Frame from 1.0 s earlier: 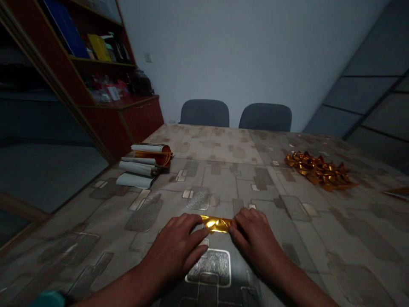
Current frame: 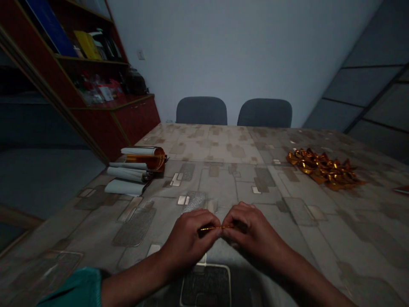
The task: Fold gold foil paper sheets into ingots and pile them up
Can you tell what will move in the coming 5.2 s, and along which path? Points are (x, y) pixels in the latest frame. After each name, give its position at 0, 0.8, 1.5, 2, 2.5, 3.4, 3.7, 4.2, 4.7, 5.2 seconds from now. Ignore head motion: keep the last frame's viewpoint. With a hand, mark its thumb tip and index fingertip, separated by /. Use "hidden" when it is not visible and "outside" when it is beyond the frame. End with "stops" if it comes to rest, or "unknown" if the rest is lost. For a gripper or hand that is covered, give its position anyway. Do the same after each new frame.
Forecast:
folded gold foil paper: (213, 229) (222, 218) (221, 209) (220, 211) (219, 210) (222, 211) (225, 219) (228, 220) (223, 225) (220, 214)
left hand: (220, 230)/(218, 237) (214, 214)/(210, 220) (218, 214)/(209, 213) (220, 217)/(209, 212) (219, 211)/(210, 208) (207, 203)/(213, 203) (213, 204)/(210, 209) (224, 223)/(220, 221) (224, 217)/(219, 219) (218, 210)/(216, 210)
right hand: (222, 230)/(225, 235) (243, 199)/(231, 197) (229, 208)/(230, 209) (226, 211)/(232, 208) (226, 211)/(227, 208) (232, 203)/(229, 210) (230, 209)/(230, 215) (229, 209)/(227, 214) (229, 209)/(225, 197) (228, 230)/(220, 225)

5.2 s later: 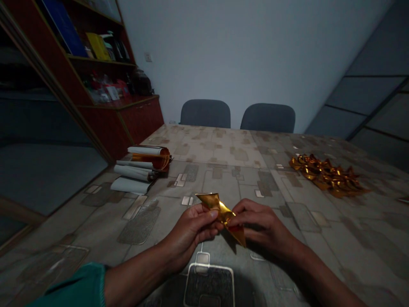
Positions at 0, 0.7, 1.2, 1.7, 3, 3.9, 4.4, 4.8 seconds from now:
left hand: (222, 211)/(220, 212) (227, 222)/(224, 216) (228, 226)/(223, 218) (228, 223)/(225, 217) (227, 222)/(225, 216) (228, 223)/(225, 220) (227, 220)/(223, 216) (229, 225)/(226, 220)
right hand: (232, 232)/(224, 227) (230, 222)/(235, 227) (231, 228)/(232, 235) (231, 223)/(233, 232) (231, 224)/(233, 232) (227, 227)/(229, 228) (226, 228)/(227, 217) (222, 225)/(227, 213)

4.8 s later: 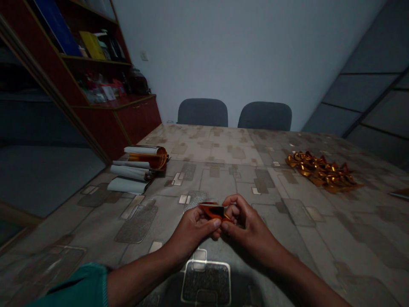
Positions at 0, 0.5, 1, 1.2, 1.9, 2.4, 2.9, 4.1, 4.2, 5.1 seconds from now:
left hand: (225, 222)/(223, 217) (220, 222)/(226, 218) (213, 205)/(210, 207) (219, 215)/(216, 212) (228, 227)/(224, 221) (225, 221)/(218, 224) (227, 225)/(221, 223) (225, 221)/(222, 220) (225, 222)/(222, 221) (223, 217)/(218, 221)
right hand: (219, 222)/(223, 210) (222, 216)/(230, 213) (236, 207)/(231, 197) (232, 221)/(221, 215) (225, 221)/(230, 230) (227, 224)/(231, 229) (231, 222)/(232, 227) (224, 222)/(227, 233) (223, 223)/(226, 233) (226, 226)/(227, 225)

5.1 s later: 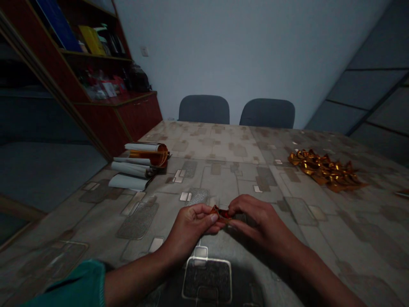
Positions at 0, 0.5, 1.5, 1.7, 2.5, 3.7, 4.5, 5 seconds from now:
folded gold foil paper: (222, 214) (220, 213) (222, 216) (221, 215) (221, 212) (220, 211) (220, 204) (222, 203)
left hand: (224, 215)/(219, 218) (225, 217)/(221, 219) (226, 218)/(220, 222) (225, 216)/(220, 220) (223, 213)/(218, 216) (223, 213)/(219, 216) (221, 210)/(213, 213) (219, 208)/(215, 210)
right hand: (227, 224)/(228, 223) (223, 225)/(225, 229) (224, 224)/(231, 231) (224, 225)/(227, 232) (226, 221)/(226, 204) (223, 219)/(223, 216) (226, 211)/(229, 209) (226, 213)/(229, 209)

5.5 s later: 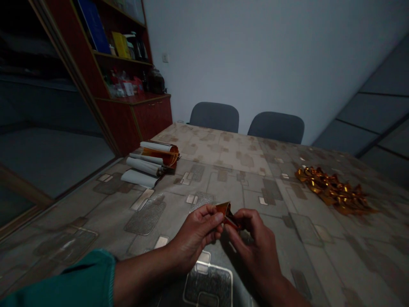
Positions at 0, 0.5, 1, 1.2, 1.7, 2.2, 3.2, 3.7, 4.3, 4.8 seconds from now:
folded gold foil paper: (227, 214) (228, 217) (229, 234) (229, 235) (229, 241) (228, 239) (232, 223) (229, 228) (225, 231) (222, 231)
left hand: (227, 216)/(220, 215) (229, 219)/(229, 216) (226, 230)/(226, 230) (226, 230)/(225, 232) (223, 234)/(223, 237) (226, 232)/(231, 234) (227, 219)/(224, 215) (227, 220)/(222, 216) (231, 226)/(218, 221) (230, 224)/(217, 221)
right hand: (228, 224)/(234, 224) (246, 210)/(234, 222) (233, 222)/(234, 250) (232, 225)/(232, 245) (232, 227)/(237, 252) (233, 224)/(237, 248) (236, 221)/(237, 233) (235, 222)/(229, 228) (231, 225)/(227, 233) (228, 226)/(226, 236)

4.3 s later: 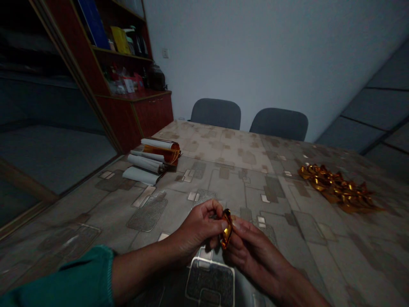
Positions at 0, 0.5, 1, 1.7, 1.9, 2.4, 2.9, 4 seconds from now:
folded gold foil paper: (227, 229) (224, 228) (227, 228) (229, 226) (225, 230) (227, 226) (230, 223) (225, 219)
left hand: (233, 223)/(220, 219) (232, 221)/(219, 219) (233, 224)/(221, 221) (233, 224)/(222, 219) (234, 228)/(220, 222) (231, 220)/(220, 220) (227, 217)/(225, 214) (222, 215)/(223, 208)
right hand: (233, 222)/(229, 230) (230, 223)/(228, 233) (233, 221)/(235, 232) (235, 221)/(237, 232) (231, 223)/(234, 234) (234, 222)/(238, 235) (237, 217)/(234, 228) (238, 214)/(233, 222)

